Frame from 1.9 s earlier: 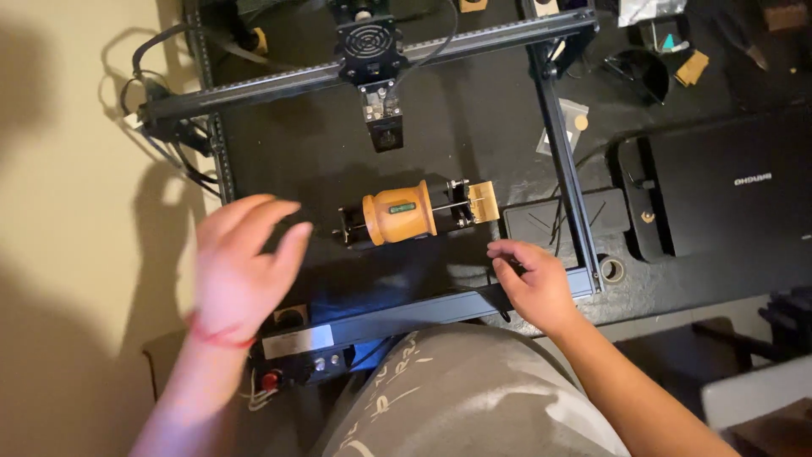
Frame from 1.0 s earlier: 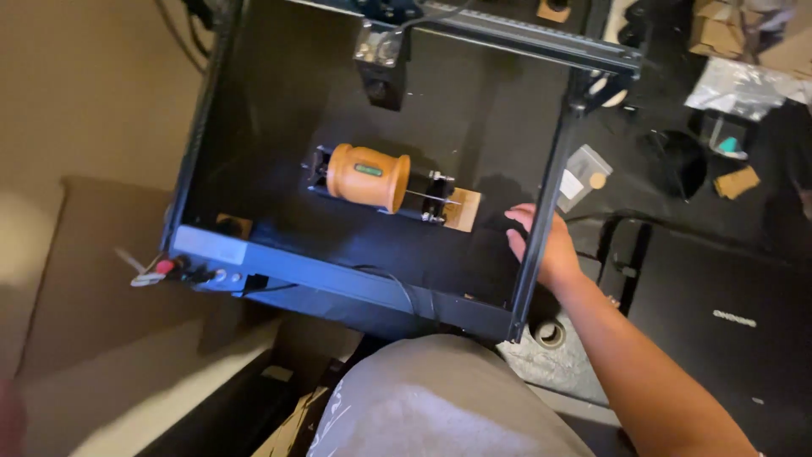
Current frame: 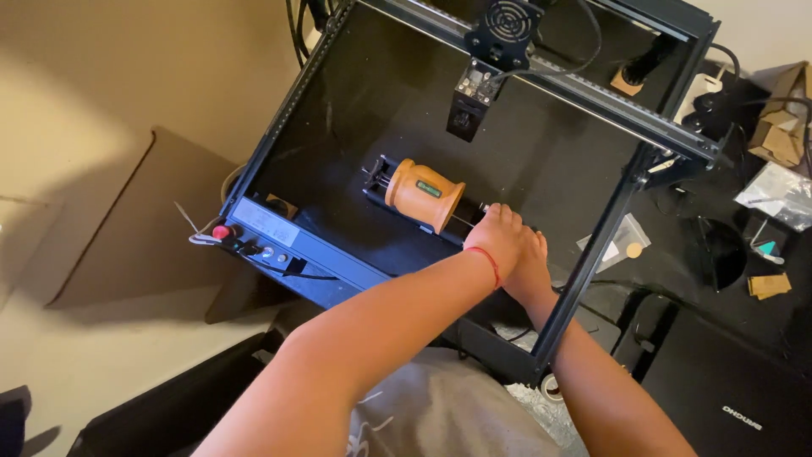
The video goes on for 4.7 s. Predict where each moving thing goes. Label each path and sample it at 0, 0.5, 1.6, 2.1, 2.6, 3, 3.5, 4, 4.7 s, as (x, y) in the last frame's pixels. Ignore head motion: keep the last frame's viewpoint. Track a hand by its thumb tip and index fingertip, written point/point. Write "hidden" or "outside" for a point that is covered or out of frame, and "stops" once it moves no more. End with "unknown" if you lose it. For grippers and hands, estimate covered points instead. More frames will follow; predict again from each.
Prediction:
left hand: (507, 259)/(520, 231) (505, 251)/(507, 238) (505, 249)/(504, 241) (505, 250)/(507, 239) (503, 249)/(502, 240) stops

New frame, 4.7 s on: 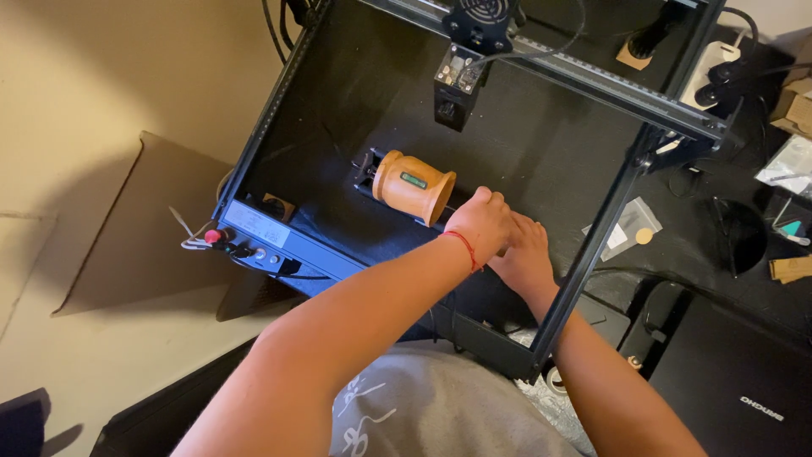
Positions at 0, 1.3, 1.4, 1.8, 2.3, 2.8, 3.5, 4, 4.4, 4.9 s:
left hand: (497, 245)/(497, 227) (491, 238)/(507, 213) (489, 241)/(510, 212) (485, 234)/(502, 215) (491, 228)/(513, 209) (490, 230)/(511, 210) (487, 235)/(506, 218) (483, 240)/(513, 213) (487, 246)/(512, 216) (498, 246)/(513, 214)

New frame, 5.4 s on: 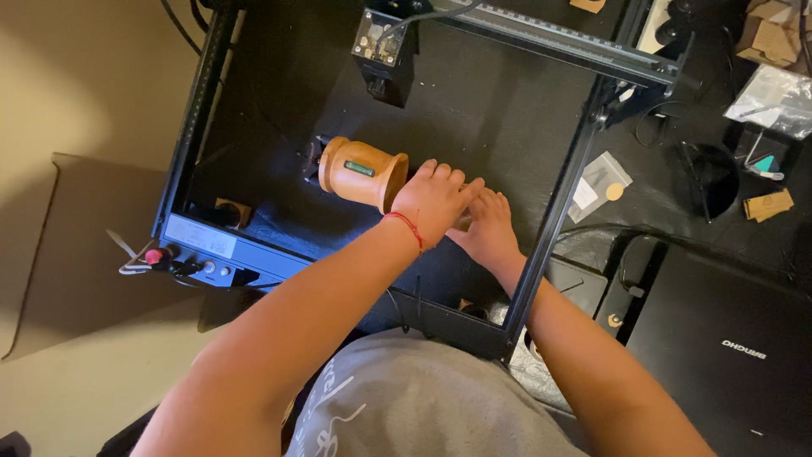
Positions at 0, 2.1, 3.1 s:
black rotary roller with wooden cup and level: (372, 178) (255, 164) (371, 171)
left hand: (453, 217)/(470, 188) (93, 329)/(115, 301) (436, 212)/(479, 168)
right hand: (448, 231)/(456, 190) (463, 224)/(468, 183) (448, 233)/(465, 185)

